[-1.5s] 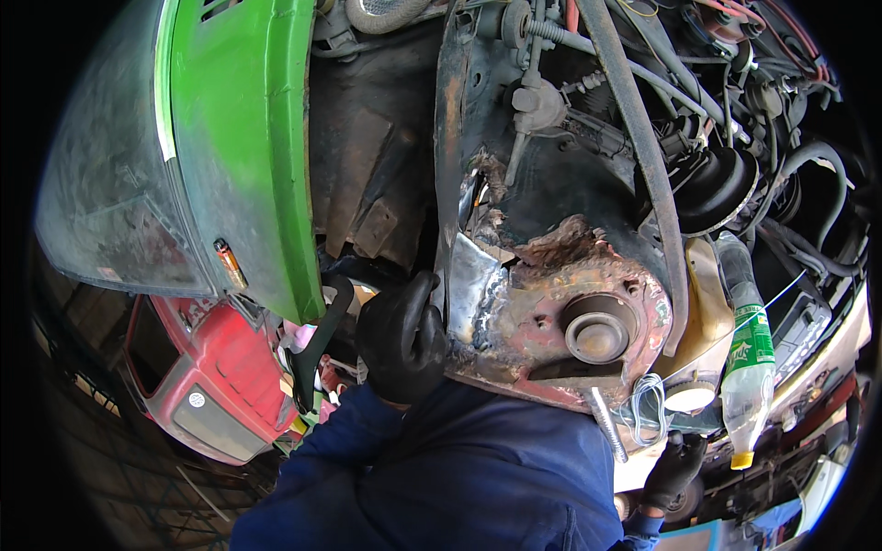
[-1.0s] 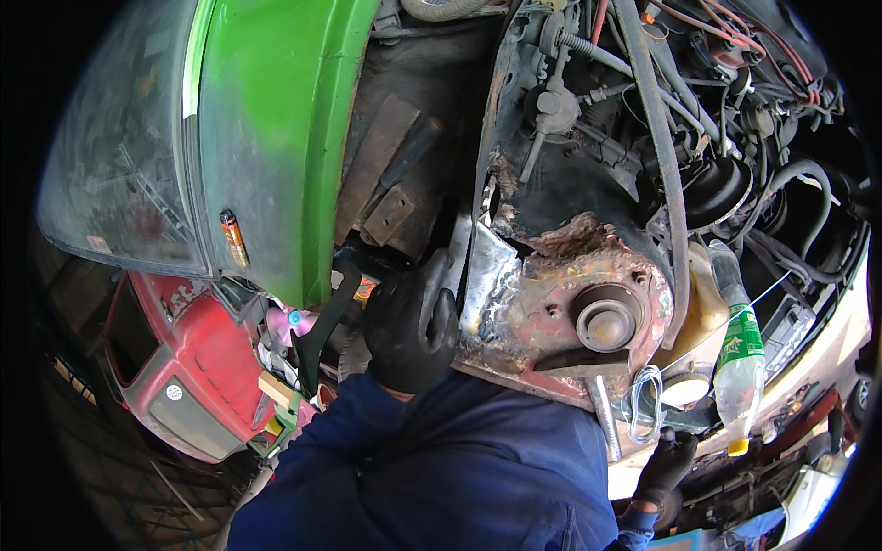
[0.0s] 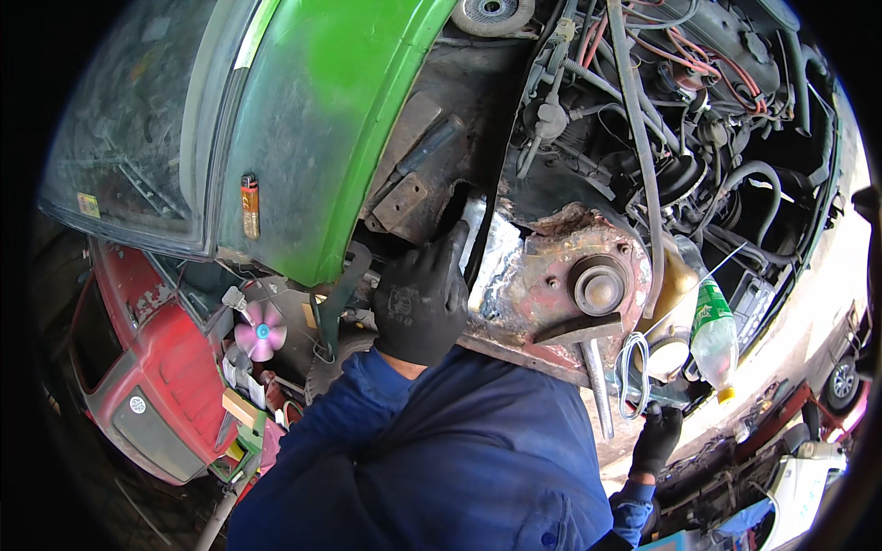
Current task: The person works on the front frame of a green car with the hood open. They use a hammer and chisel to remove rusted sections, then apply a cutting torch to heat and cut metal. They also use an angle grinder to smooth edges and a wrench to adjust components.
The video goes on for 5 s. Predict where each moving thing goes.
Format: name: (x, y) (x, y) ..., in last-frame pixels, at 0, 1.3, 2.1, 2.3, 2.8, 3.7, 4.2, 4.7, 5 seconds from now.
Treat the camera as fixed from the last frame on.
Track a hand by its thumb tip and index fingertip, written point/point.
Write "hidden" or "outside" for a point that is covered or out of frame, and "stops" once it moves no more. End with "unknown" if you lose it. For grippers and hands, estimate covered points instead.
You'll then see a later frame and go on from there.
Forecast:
left hand: (448, 273)/(460, 225) (455, 270)/(465, 225) (441, 274)/(456, 233) (437, 274)/(454, 236) (435, 277)/(452, 240) (455, 265)/(472, 221) (452, 264)/(466, 214) (431, 265)/(441, 224) (422, 271)/(434, 230)

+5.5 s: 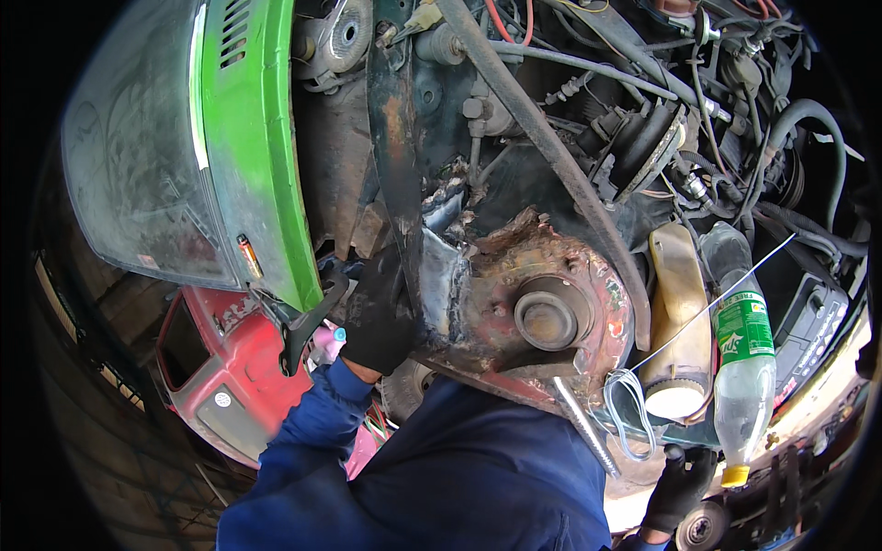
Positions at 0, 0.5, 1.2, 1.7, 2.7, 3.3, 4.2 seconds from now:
left hand: (410, 290)/(412, 252) (404, 285)/(408, 243) (404, 290)/(404, 251) (395, 301)/(398, 264) (416, 295)/(416, 250) (423, 284)/(430, 237) (385, 295)/(367, 273)
right hand: (675, 445)/(686, 455) (673, 437)/(688, 446) (670, 442)/(681, 458) (670, 449)/(679, 464) (686, 439)/(696, 457) (694, 429)/(705, 450) (702, 422)/(709, 439)

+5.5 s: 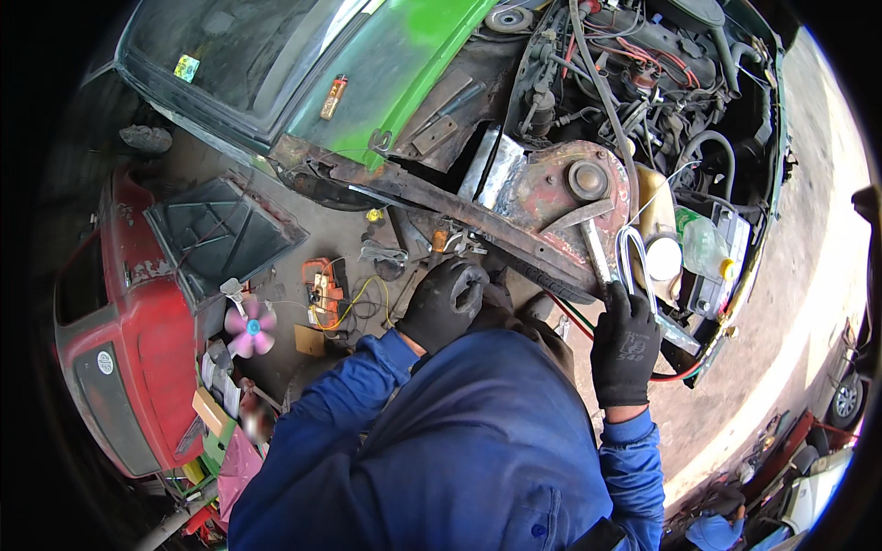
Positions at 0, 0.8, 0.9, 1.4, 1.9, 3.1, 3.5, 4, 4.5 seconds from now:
metal-handled hammer: (598, 258) (591, 234) (582, 221) (539, 176) (584, 218) (609, 232) (614, 230) (612, 231) (592, 231)
left hand: (477, 286)/(481, 278) (461, 276)/(463, 269) (460, 269)/(460, 262) (446, 263)/(448, 255) (453, 277)/(456, 273) (468, 362)/(477, 357) (447, 367)/(454, 359) (470, 119)/(463, 92) (445, 120)/(439, 104)
right hand: (607, 320)/(616, 284) (589, 293)/(603, 255) (579, 271)/(593, 235) (536, 218)/(553, 175) (569, 253)/(581, 231) (585, 253)/(595, 249) (588, 251)/(598, 247) (587, 250)/(596, 249) (573, 250)/(588, 243)

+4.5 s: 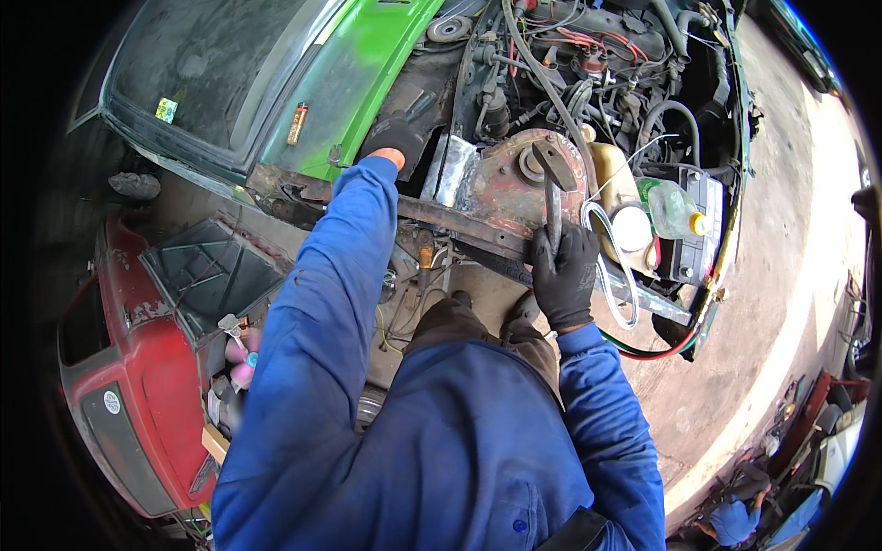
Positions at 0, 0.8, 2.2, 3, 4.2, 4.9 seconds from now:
metal-handled hammer: (554, 214) (558, 224) (573, 207) (490, 156) (504, 142) (491, 152)
left hand: (406, 135)/(401, 121) (424, 137)/(412, 110) (479, 214)/(493, 200) (479, 210)/(495, 197) (461, 211)/(480, 200) (449, 215)/(468, 204)
right hand: (538, 236)/(552, 226) (541, 247)/(555, 233) (554, 241)/(574, 215) (498, 190)/(511, 155) (498, 199)/(515, 151) (504, 195)/(513, 161)

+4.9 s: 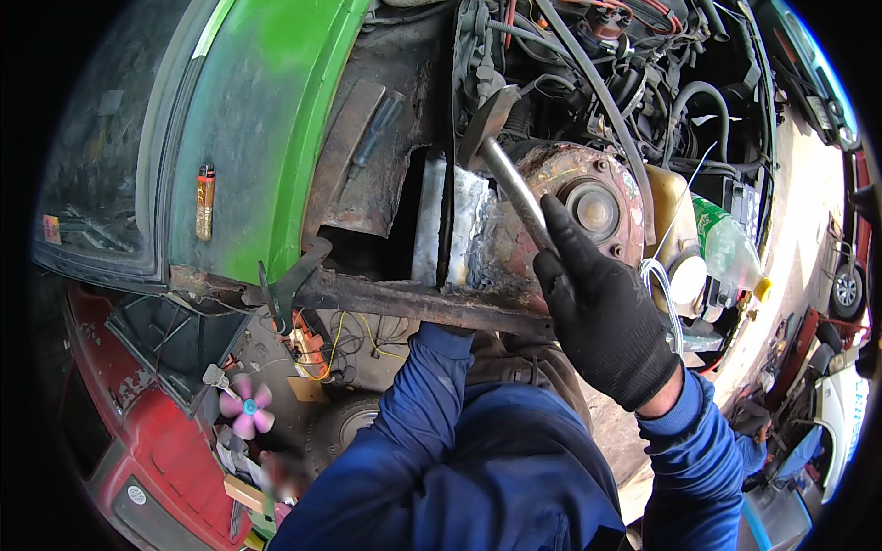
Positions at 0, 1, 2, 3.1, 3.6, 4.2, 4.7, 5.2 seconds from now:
metal-handled hammer: (518, 196) (507, 209) (479, 222) (446, 214) (496, 217) (536, 413) (515, 401) (463, 411)
rusty steel block with two holes: hidden hidden hidden hidden hidden hidden (480, 423) (432, 423)
left hand: (439, 244)/(462, 227) (434, 254)/(457, 235) (464, 239)/(488, 216) (476, 238)/(505, 218) (462, 251)/(491, 234) (463, 372)/(470, 347) (475, 432)/(484, 412) (432, 435)/(436, 421)
right hand: (548, 273)/(552, 208) (536, 302)/(543, 221) (527, 325)/(510, 232) (517, 308)/(478, 234) (545, 322)/(536, 238) (534, 443)/(540, 422) (506, 431)/(509, 424) (462, 441)/(462, 439)

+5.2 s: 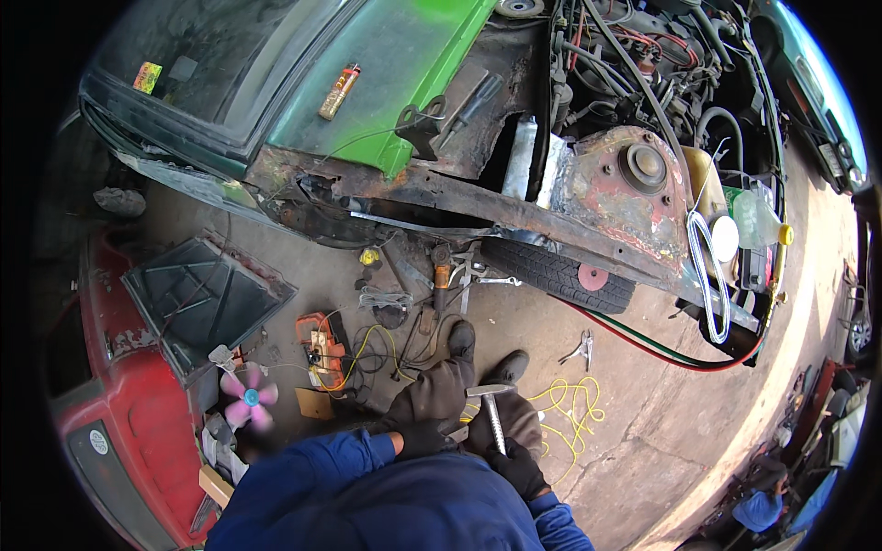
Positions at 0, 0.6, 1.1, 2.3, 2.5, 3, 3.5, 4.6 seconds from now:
metal-handled hammer: (495, 420) (539, 327) (550, 295) (525, 284) (518, 273) (516, 270) (529, 293) (523, 203)
rusty steel block with two holes: (458, 434) (473, 420) hidden hidden hidden hidden hidden hidden
left hand: (456, 445)/(461, 433) (477, 410)/(480, 399) (488, 346)/(487, 337) (449, 271)/(438, 257) (457, 225)/(431, 190) (450, 211)/(432, 184) (446, 203)/(438, 184) (421, 195)/(409, 175)
right hand: (490, 453)/(489, 453) (526, 356)/(528, 352) (536, 318)/(540, 311) (511, 312)/(528, 286) (508, 300)/(521, 272) (507, 306)/(518, 277) (518, 323)/(530, 299) (517, 219)/(517, 199)

